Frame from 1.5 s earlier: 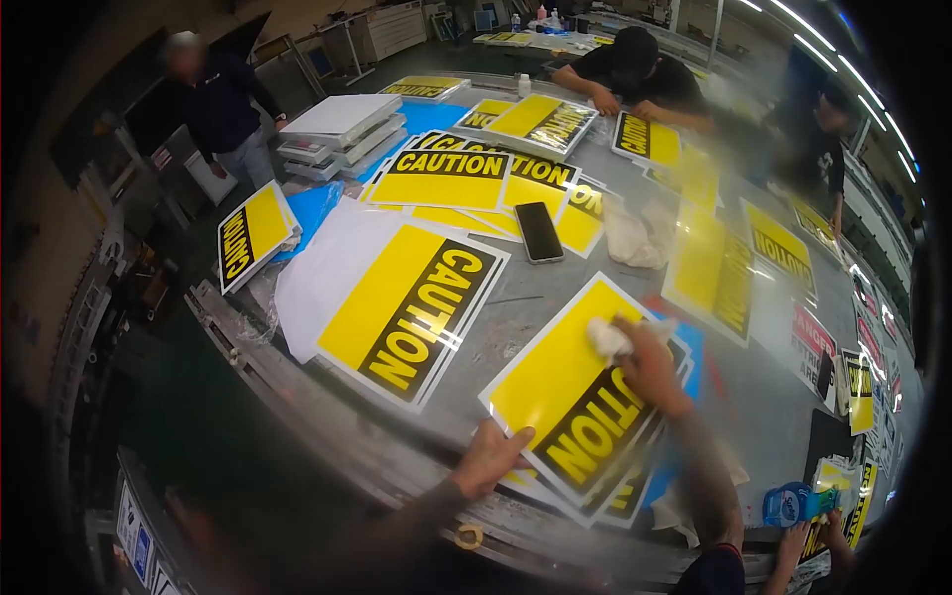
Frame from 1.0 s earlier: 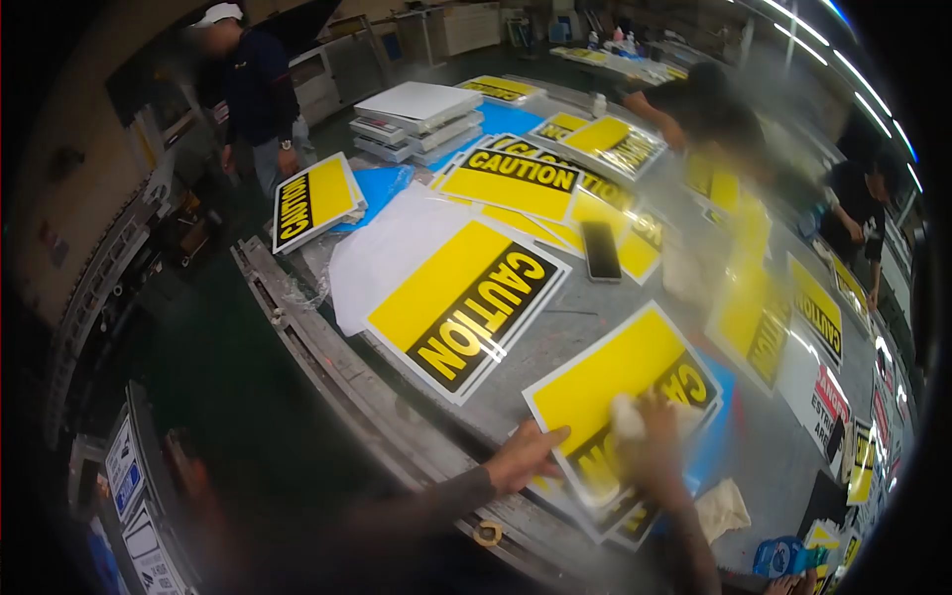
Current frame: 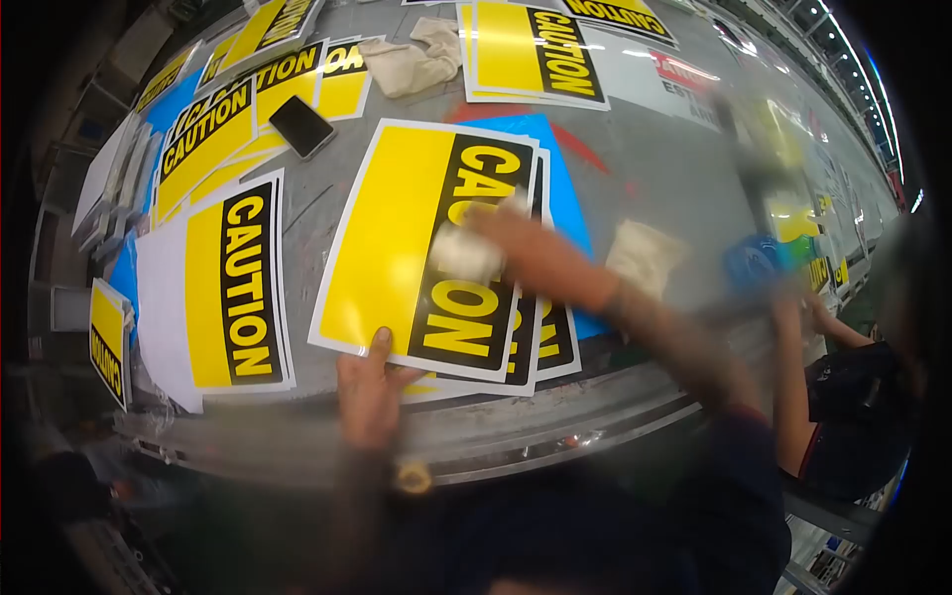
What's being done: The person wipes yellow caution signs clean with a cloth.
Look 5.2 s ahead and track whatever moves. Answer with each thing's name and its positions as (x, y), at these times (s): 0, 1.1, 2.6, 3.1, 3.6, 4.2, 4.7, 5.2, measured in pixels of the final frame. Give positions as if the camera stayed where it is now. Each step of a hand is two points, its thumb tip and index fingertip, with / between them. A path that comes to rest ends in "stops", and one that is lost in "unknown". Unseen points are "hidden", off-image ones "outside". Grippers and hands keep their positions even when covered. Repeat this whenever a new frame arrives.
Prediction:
crumpled white cloth: (464, 253) (532, 149) (589, 162) (562, 222) (535, 264) (534, 266) (527, 269) (545, 263)
yellow caution sign: (425, 247) (434, 246) (427, 250) (422, 271) (465, 261) (459, 259) (433, 267) (408, 277)
left hand: (387, 328)/(383, 311) (385, 332)/(382, 315) (211, 374)/(220, 410) (386, 364)/(334, 339) (403, 402)/(370, 345) (362, 392)/(347, 350) (375, 364)/(338, 319) (420, 386)/(378, 312)
right hand: (493, 259)/(467, 220) (557, 161)/(538, 141) (603, 195)/(590, 155) (572, 226)/(554, 176) (561, 279)/(536, 248) (560, 289)/(536, 257) (564, 288)/(524, 255) (571, 284)/(535, 252)

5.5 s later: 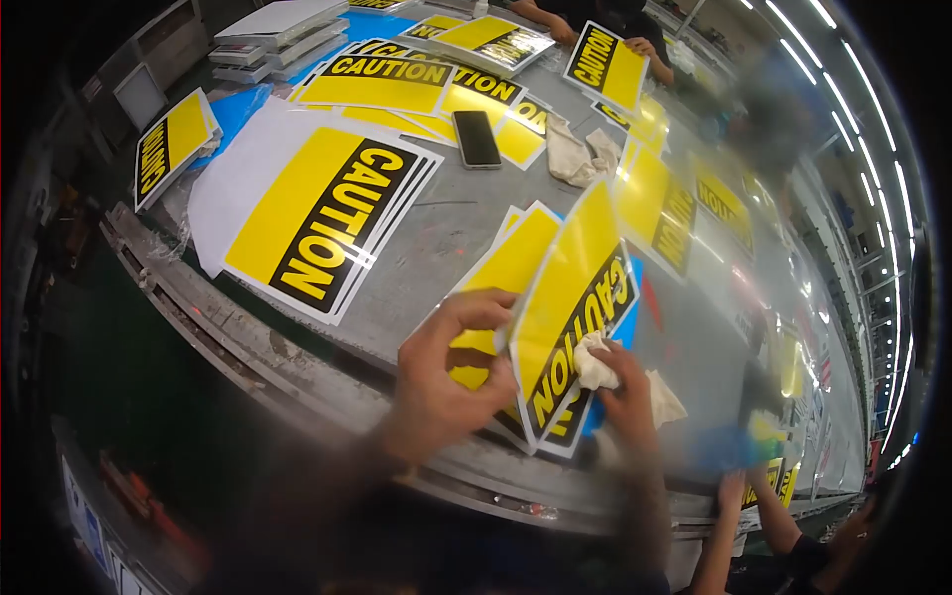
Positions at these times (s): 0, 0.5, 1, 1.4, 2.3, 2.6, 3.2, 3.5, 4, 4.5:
crumpled white cloth: (593, 363) (581, 350) (518, 317) (533, 276) (500, 354) (580, 297) (487, 440) (489, 394) (498, 371) (600, 272)
yellow caution sign: (573, 309) (527, 316) (516, 307) (513, 312) (518, 310) (509, 313) (523, 314) stops
left hand: (510, 364)/(506, 312) (453, 330)/(451, 322) (444, 344)/(433, 322) (445, 362)/(432, 338) (457, 350)/(443, 325) (451, 345)/(462, 335) (457, 349)/(463, 338) (460, 350)/(463, 336) (463, 355)/(458, 335) (463, 359)/(455, 340)
right hand: (602, 389)/(595, 351) (585, 390)/(579, 351) (506, 352)/(511, 303) (527, 299)/(521, 272) (535, 344)/(526, 308) (572, 327)/(581, 287) (504, 469)/(478, 439) (502, 422)/(483, 392) (502, 396)/(485, 358) (594, 299)/(594, 264)

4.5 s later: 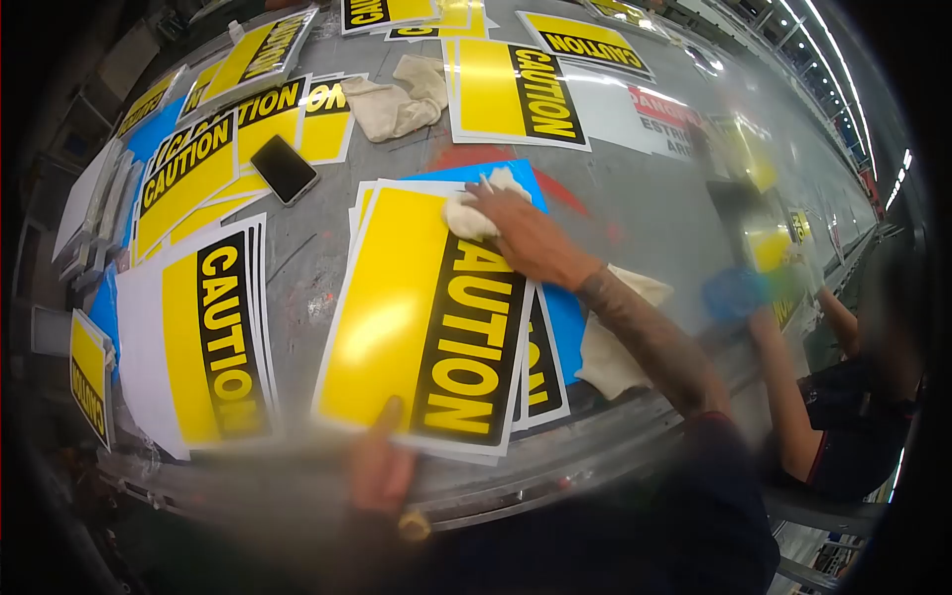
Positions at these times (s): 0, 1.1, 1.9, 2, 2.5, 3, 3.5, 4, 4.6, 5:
crumpled white cloth: (479, 210) (408, 176) (552, 189) (552, 192) (566, 185) (478, 257) (483, 255) (416, 408) (470, 294) (467, 324)
yellow caution sign: (428, 312) (429, 322) (201, 345) (203, 347) (209, 359) stops
left hand: (395, 403)/(382, 381) (418, 431)/(404, 388) (198, 434)/(200, 429) (196, 433)/(201, 431) (205, 436)/(204, 462) (385, 435)/(313, 383) (343, 418)/(311, 397) (381, 409)/(369, 385) stops
right hand: (491, 242)/(467, 207) (426, 182)/(405, 158) (557, 202)/(554, 175) (551, 198)/(545, 170) (574, 200)/(570, 158) (500, 289)/(471, 246) (494, 292)/(474, 245) (446, 408)/(406, 382) (493, 303)/(469, 269) (496, 343)/(462, 313)

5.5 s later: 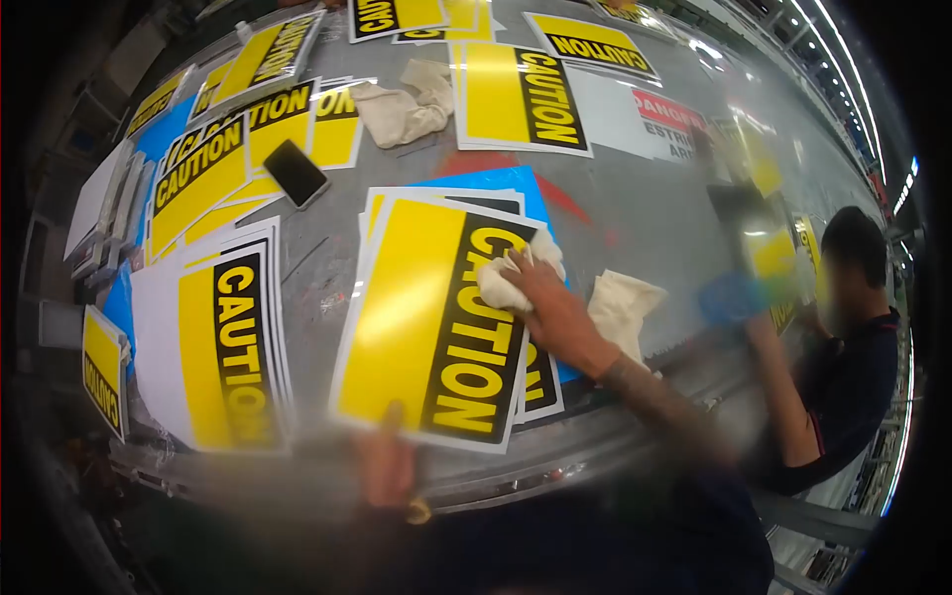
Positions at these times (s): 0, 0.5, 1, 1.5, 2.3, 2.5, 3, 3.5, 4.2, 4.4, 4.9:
crumpled white cloth: (513, 274) (405, 340) (373, 347) (437, 372) (575, 228) (570, 226) (573, 227) (566, 234) (560, 227) (472, 250) (432, 392)
yellow caution sign: (439, 320) (432, 298) (417, 303) (426, 302) (236, 319) (205, 350) (213, 346) stops
yellow caution sign: hidden hidden hidden hidden (432, 322) (432, 322) (436, 315) (434, 319) (411, 311) (392, 324) (407, 300)
left hand: (398, 407)/(382, 386) (410, 418)/(398, 378) (375, 412)/(399, 387) (400, 415)/(392, 391) (241, 442)/(225, 418) (204, 439)/(200, 431) (391, 410)/(321, 374) (393, 408)/(324, 372) (328, 391)/(310, 377) (340, 390)/(340, 365) (372, 390)/(360, 373)
right hand: (528, 303)/(508, 268) (430, 373)/(384, 342) (389, 375)/(351, 353) (462, 382)/(420, 361) (583, 242)/(585, 212) (577, 248)/(580, 214) (573, 252)/(575, 217) (573, 257)/(569, 220) (564, 248)/(563, 205) (474, 281)/(465, 236) (459, 411)/(425, 387)

